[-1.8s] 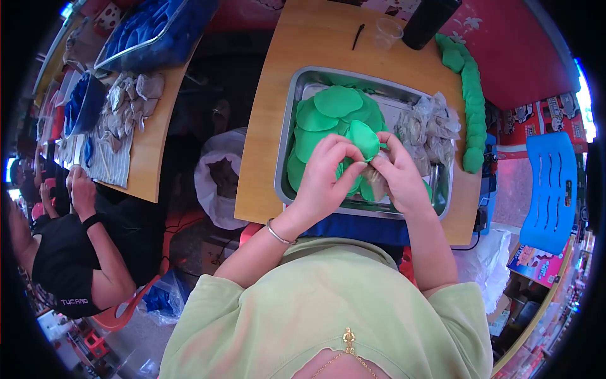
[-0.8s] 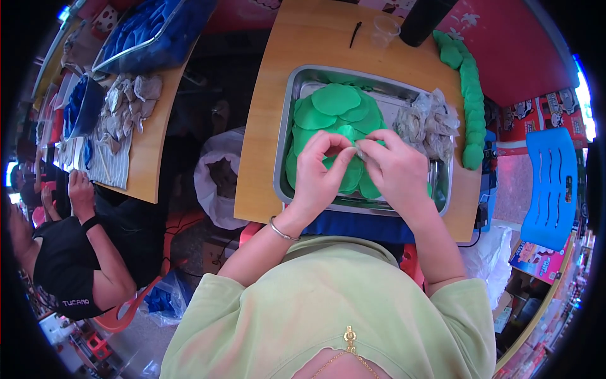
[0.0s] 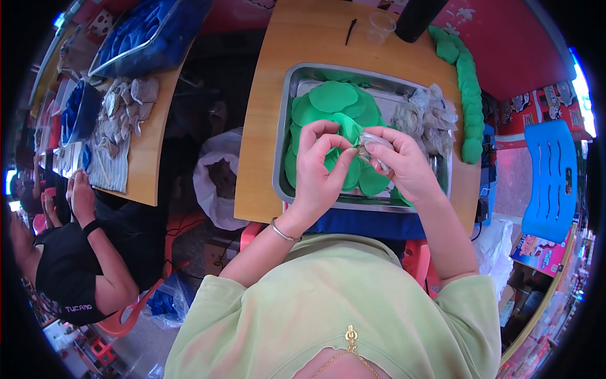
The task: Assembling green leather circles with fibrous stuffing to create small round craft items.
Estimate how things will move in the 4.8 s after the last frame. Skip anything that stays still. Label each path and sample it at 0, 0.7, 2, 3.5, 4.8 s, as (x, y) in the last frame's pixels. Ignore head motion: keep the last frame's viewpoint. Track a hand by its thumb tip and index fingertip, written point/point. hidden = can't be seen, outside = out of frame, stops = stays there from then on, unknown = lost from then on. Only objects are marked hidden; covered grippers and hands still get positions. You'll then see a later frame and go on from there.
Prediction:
green round fabric pouch: (347, 129) (348, 131) (350, 158) (368, 188) (359, 183)
small clear bag of beige fibrous stuffing: (374, 147) (376, 139) (382, 153) (400, 189) (392, 175)
thin wooden stick: hidden (371, 163) (397, 188) (423, 200) hidden
left hand: (354, 151)/(348, 146) (360, 152)/(352, 149) (359, 167)/(366, 145) (370, 171)/(386, 143) (375, 174)/(388, 156)
right hand: (372, 143)/(362, 133) (368, 144)/(367, 132) (390, 161)/(380, 152) (405, 199)/(400, 178) (388, 187)/(388, 171)

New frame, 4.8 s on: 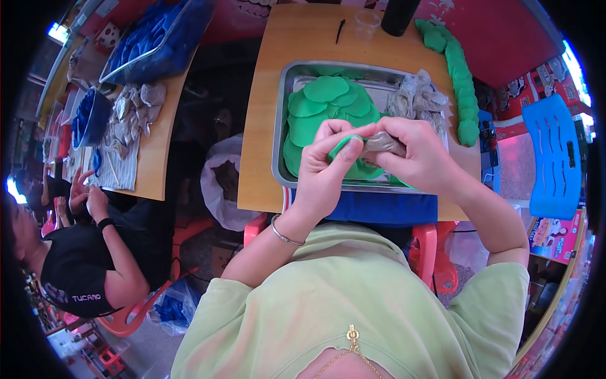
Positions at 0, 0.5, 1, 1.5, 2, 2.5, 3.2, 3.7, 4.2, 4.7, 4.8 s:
green round fabric pouch: (348, 152) (344, 144) (341, 149) (335, 148) (338, 141) (343, 136) (344, 152) (345, 159) (347, 156) (343, 175) (343, 175)
small clear bag of beige fibrous stuffing: (382, 146) (379, 136) (359, 144) (360, 145) (360, 143) (361, 142) (364, 149) (364, 155) (362, 152) (356, 169) (356, 171)
thin wooden stick: hidden hidden (346, 131) (343, 131) (363, 133) (383, 135) stops
left hand: (363, 142)/(373, 125) (359, 142)/(365, 122) (344, 144)/(344, 144) (340, 136)/(338, 136) (352, 157)/(341, 153) (350, 152)/(342, 149) (352, 156)/(347, 151) (352, 162)/(349, 156) (353, 170)/(352, 164) (339, 168)/(339, 160) (336, 169)/(337, 162)
right hand: (379, 157)/(378, 143) (365, 146)/(371, 137) (362, 143)/(361, 127) (359, 152)/(356, 135) (354, 146)/(361, 133) (355, 142)/(365, 131) (364, 152)/(365, 140) (368, 156)/(359, 148) (368, 153)/(367, 143) (361, 170)/(354, 160) (360, 174)/(355, 164)

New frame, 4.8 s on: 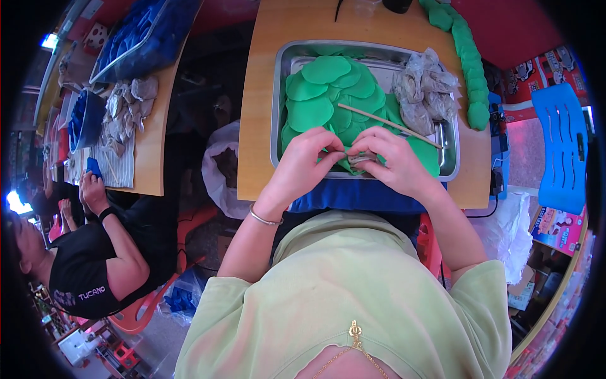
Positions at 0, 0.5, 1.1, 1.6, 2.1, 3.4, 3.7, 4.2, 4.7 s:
green round fabric pouch: (347, 163) (349, 157) (349, 154) (362, 161) (359, 161) (368, 149) (371, 149) (359, 157) (376, 161)
small clear bag of beige fibrous stuffing: (361, 158) (360, 157) (365, 152) (368, 163) (365, 165) (374, 138) (381, 136) (378, 156) (368, 159)
left hand: (340, 156)/(340, 148) (345, 147)/(342, 144) (355, 154)/(355, 143) (360, 164)/(355, 157) (355, 158)/(351, 154) (366, 130)/(363, 132) (370, 126)/(368, 131) (372, 162)/(366, 146) (368, 159)/(368, 152)
right hand: (365, 161)/(359, 151) (365, 156)/(364, 150) (377, 152)/(376, 146) (380, 163)/(379, 157) (381, 169)/(378, 166) (378, 140)/(377, 134) (377, 134)/(382, 125) (378, 163)/(378, 148) (385, 166)/(380, 153)

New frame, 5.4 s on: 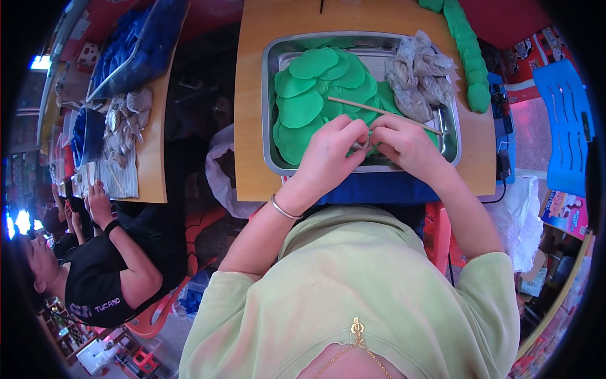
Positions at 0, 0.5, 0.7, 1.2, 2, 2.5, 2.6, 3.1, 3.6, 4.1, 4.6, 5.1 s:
green round fabric pouch: (367, 151) (369, 148) (371, 147) (369, 138) stops
left hand: (365, 148)/(363, 140) (359, 144)/(364, 136) (359, 145)/(370, 134) (340, 125)/(342, 103) (220, 58)/(282, 24) (249, 60)/(300, 34) (314, 75)/(342, 54) (453, 202)/(443, 200) (445, 242)/(435, 222) (431, 243)/(426, 222) (437, 227)/(434, 208) (439, 225)/(436, 206)
right hand: (385, 146)/(382, 139) (387, 144)/(384, 137) (388, 144)/(385, 138) (395, 125)/(388, 97) (423, 14)/(355, 13) (441, 30)/(381, 18) (448, 33)/(391, 16) (195, 232)/(186, 251) (218, 240)/(205, 256) (219, 233)/(205, 251) (217, 272)/(220, 260) (217, 228)/(207, 246)

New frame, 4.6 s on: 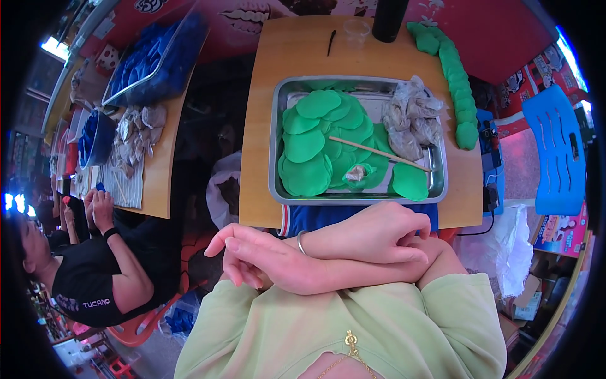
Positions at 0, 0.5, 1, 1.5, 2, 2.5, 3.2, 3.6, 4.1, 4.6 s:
small clear bag of beige fibrous stuffing: (356, 173) (356, 173) (356, 173) (354, 174) (372, 184) (368, 185) (371, 175) (367, 178) hidden hidden
left hand: (422, 250)/(420, 235) (424, 248)/(422, 233) (364, 195)/(359, 185) (359, 182)/(358, 169) (364, 184)/(370, 178) (360, 187)/(369, 181) (366, 174)/(367, 170) (366, 173)/(362, 166) (366, 183)/(363, 170) (370, 186)/(371, 163)
right hand: (257, 250)/(230, 267) (230, 238)/(216, 256) (304, 222)/(287, 222) (380, 175)/(380, 163) (382, 174)/(381, 169) (380, 177)/(383, 171) (381, 175)/(384, 168) (380, 177)/(382, 171) (379, 179)/(381, 171) (388, 169)/(389, 161)

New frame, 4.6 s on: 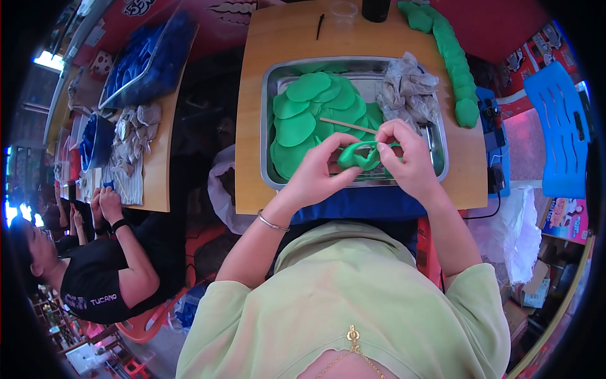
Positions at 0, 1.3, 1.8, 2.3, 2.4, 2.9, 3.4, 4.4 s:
green round fabric pouch: (360, 156) (345, 140) (347, 135) (353, 129) (355, 125) (361, 139) (339, 131) (364, 128)
left hand: (363, 167)/(363, 143) (344, 137)/(337, 119) (354, 149)/(336, 117) (354, 142)/(336, 122) (355, 141)/(336, 124) (279, 111)/(340, 92) (286, 111)/(351, 94) (350, 146)/(338, 126)
right hand: (381, 148)/(381, 140) (362, 150)/(371, 144) (367, 139)/(367, 134) (371, 132)/(375, 121) (370, 130)/(369, 116) (365, 120)/(363, 96) (355, 113)/(352, 87) (367, 119)/(373, 111)

